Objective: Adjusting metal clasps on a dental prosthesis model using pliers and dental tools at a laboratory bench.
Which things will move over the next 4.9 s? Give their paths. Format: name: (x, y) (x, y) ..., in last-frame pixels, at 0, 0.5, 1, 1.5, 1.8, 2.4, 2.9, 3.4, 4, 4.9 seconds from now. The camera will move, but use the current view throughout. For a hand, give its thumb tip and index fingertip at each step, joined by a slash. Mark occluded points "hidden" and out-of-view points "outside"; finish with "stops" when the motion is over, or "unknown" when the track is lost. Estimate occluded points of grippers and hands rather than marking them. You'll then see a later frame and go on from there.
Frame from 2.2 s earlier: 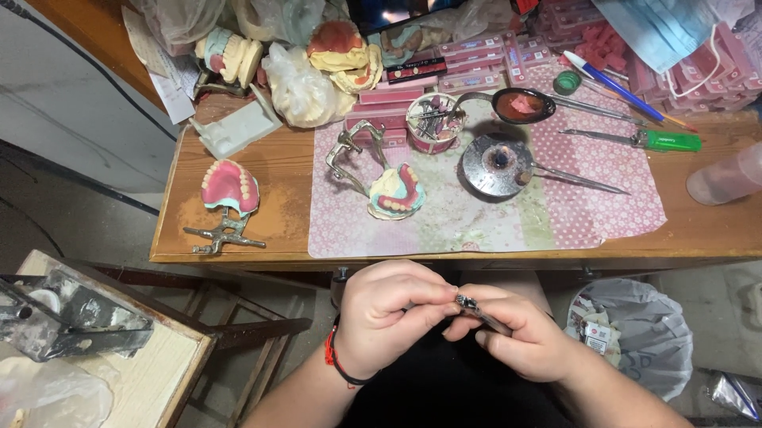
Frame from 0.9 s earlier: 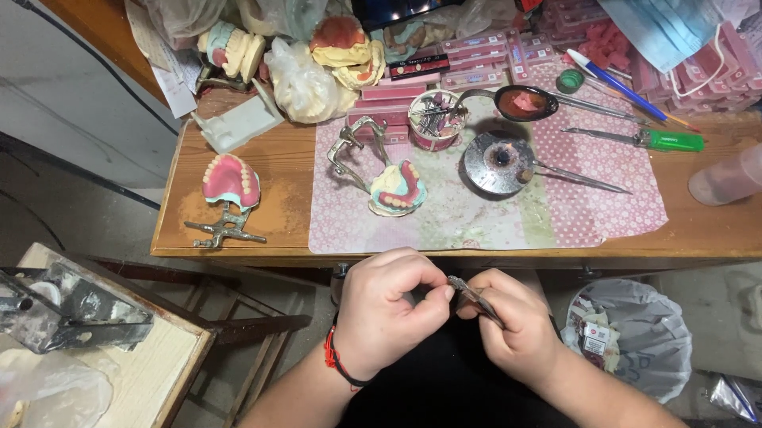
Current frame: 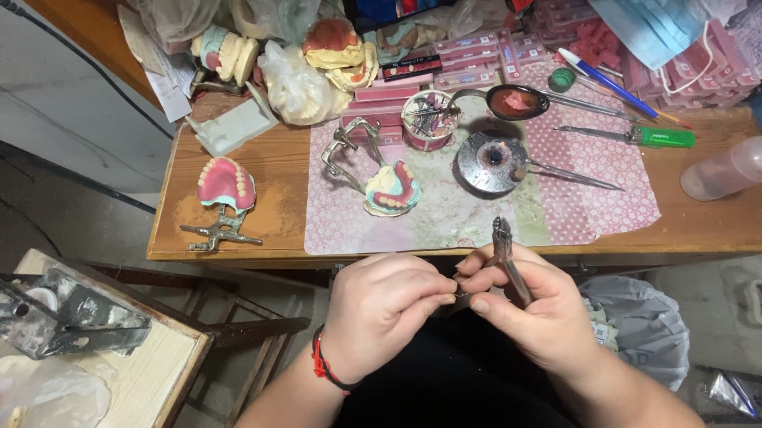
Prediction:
steel pliers: (508, 262) (511, 273) (521, 285) (537, 291) (518, 304) (475, 288) (462, 281) (463, 287) (476, 293) (472, 328)
small wire clasp: (461, 292) (463, 297) (465, 311) (469, 301) (467, 290) hidden hidden hidden (442, 277) hidden
left hand: (452, 292)/(453, 289) (451, 291)/(456, 293) (452, 309)/(459, 308) (465, 304)/(456, 295) (470, 302)/(466, 295) (417, 271)/(407, 283) (419, 272)/(407, 280) (419, 279)/(405, 285) (437, 292)/(433, 279) (448, 309)/(442, 307)
right hand: (473, 299)/(466, 289) (476, 302)/(468, 301) (478, 318)/(472, 309) (483, 305)/(486, 302) (475, 300)/(481, 297) (494, 296)/(471, 292) (491, 285)/(472, 283) (494, 290)/(474, 296) (505, 296)/(480, 310) (466, 348)/(496, 372)

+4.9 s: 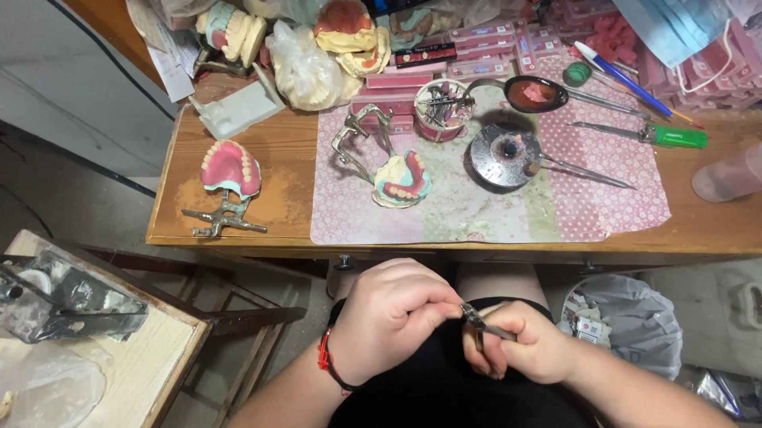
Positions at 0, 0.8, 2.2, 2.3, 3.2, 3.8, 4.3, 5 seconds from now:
steel pliers: (482, 326) (476, 332) (484, 353) (485, 349) (471, 331) (478, 342) (490, 373) (494, 329)
left hand: (462, 306)/(456, 304) (455, 316)/(462, 312) (466, 338)/(469, 338) (471, 334)/(468, 334) (458, 312)/(465, 310) (467, 318)/(473, 321) (477, 345)/(482, 347) (470, 323)/(475, 322)
right hand: (476, 345)/(505, 370) (458, 341)/(470, 368) (482, 362)/(518, 385) (484, 379)/(517, 385) (465, 362)/(463, 371) (466, 366)/(480, 393) (479, 410)/(506, 422) (486, 356)/(468, 339)

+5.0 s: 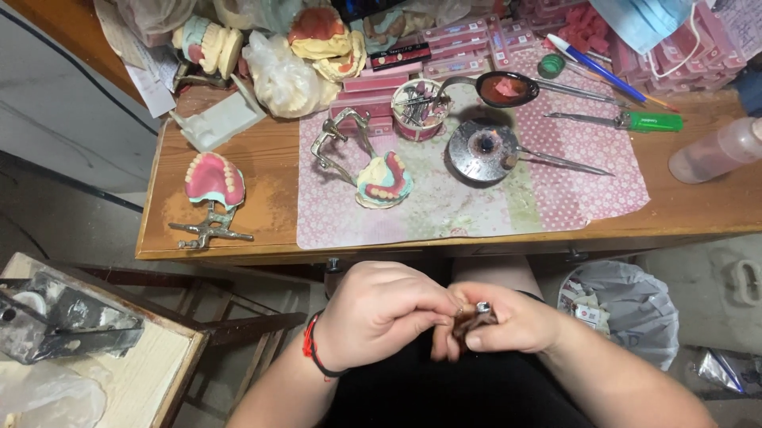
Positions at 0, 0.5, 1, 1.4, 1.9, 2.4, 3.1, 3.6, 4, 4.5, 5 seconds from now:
steel pliers: (476, 317) (510, 274) (495, 272) (494, 279) (498, 286) (506, 301) (503, 304) stops
small wire clasp: (462, 314) (469, 287) hidden hidden hidden hidden hidden hidden hidden hidden hidden
left hand: (446, 313)/(452, 312) (462, 289)/(460, 287) (481, 302)/(478, 296) (484, 307)/(479, 304) (484, 311)/(481, 308) (492, 322)/(485, 325) (489, 326)/(482, 329) (488, 325)/(479, 322) (490, 340)/(485, 315) (493, 330)/(486, 316) (491, 330)/(482, 319)
right hand: (469, 345)/(453, 329) (486, 283)/(480, 279) (471, 294)/(454, 255) (470, 310)/(453, 261) (467, 314)/(457, 264) (469, 318)/(461, 271) (470, 319)/(462, 278) (466, 313)/(462, 280) (474, 317)/(469, 291) stops

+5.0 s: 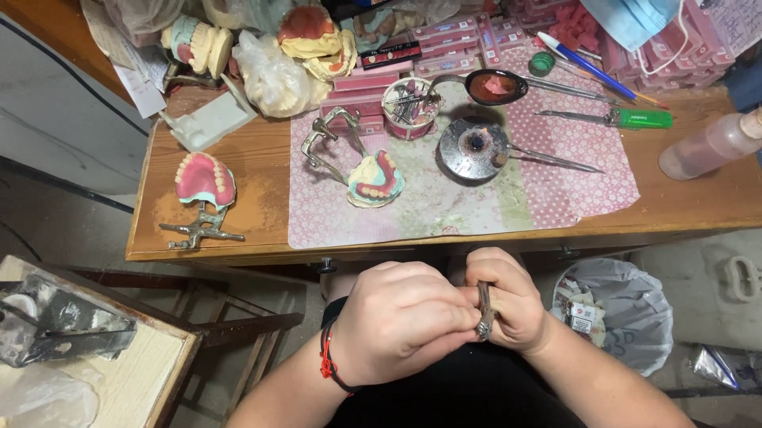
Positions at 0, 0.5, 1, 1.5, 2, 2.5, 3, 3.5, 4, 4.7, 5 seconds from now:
steel pliers: (485, 311) (559, 254) (607, 145) (573, 136) (581, 142) stops
left hand: (479, 332)/(470, 321) (442, 269)/(433, 269) (316, 216)/(314, 222) (317, 206)/(310, 205) (310, 211)/(321, 197) (386, 195)/(385, 188) (381, 192)/(380, 197) (383, 191)/(380, 199) (386, 191)/(380, 198) (383, 192)/(385, 194) (378, 191)/(382, 195)
right hand: (464, 323)/(457, 294) (532, 270)/(522, 252) (600, 166)/(620, 161) (590, 158)/(598, 150) (575, 169)/(574, 171) (442, 229)/(433, 210) (395, 201)/(387, 148) (391, 195)/(374, 151) stops

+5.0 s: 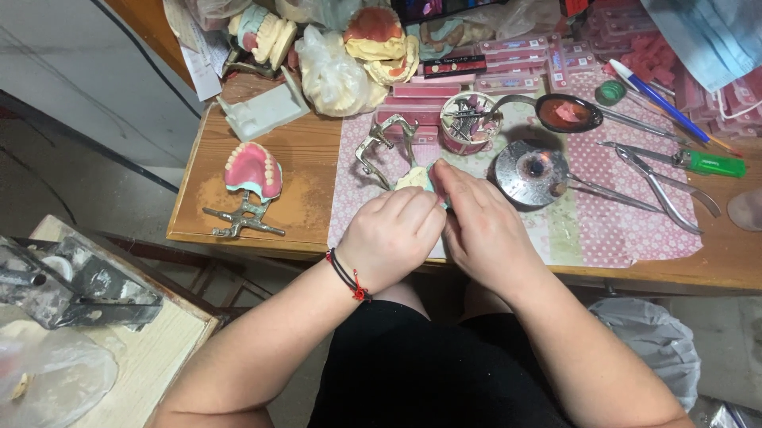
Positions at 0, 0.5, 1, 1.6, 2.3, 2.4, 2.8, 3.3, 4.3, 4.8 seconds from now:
left hand: (435, 206)/(437, 211) (344, 170)/(340, 169) (316, 168)/(315, 173) (430, 206)/(427, 206) (434, 204)/(431, 204) (435, 205)/(431, 204) (436, 204)/(428, 204) (431, 208)/(427, 207) (435, 205)/(436, 204) (377, 167)/(374, 168)

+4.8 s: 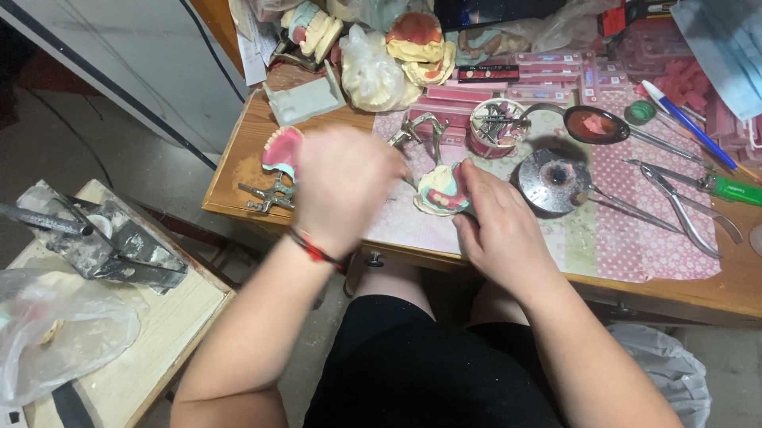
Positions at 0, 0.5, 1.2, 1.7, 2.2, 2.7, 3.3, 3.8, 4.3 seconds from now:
lower denture model on metal articulator: (444, 189) (444, 189) (444, 189) (468, 199) (492, 207) stops
slim metal wax spatula: (636, 210) (636, 210) (636, 210) (646, 203) (623, 194) (666, 203) (636, 205) (628, 204) (626, 203)
left hand: (406, 156)/(403, 157) (357, 158)/(339, 163) (438, 215)/(443, 179) (463, 220)/(460, 196) (484, 222)/(480, 202) (478, 222)/(474, 197) (480, 229)/(476, 194) (481, 245)/(475, 201) (482, 241)/(476, 201)
right hand: (456, 215)/(466, 162) (456, 215)/(467, 161) (614, 225)/(606, 219) (663, 228)/(633, 224) (579, 225)/(591, 196) (617, 206)/(612, 194) (623, 206)/(601, 200) stops

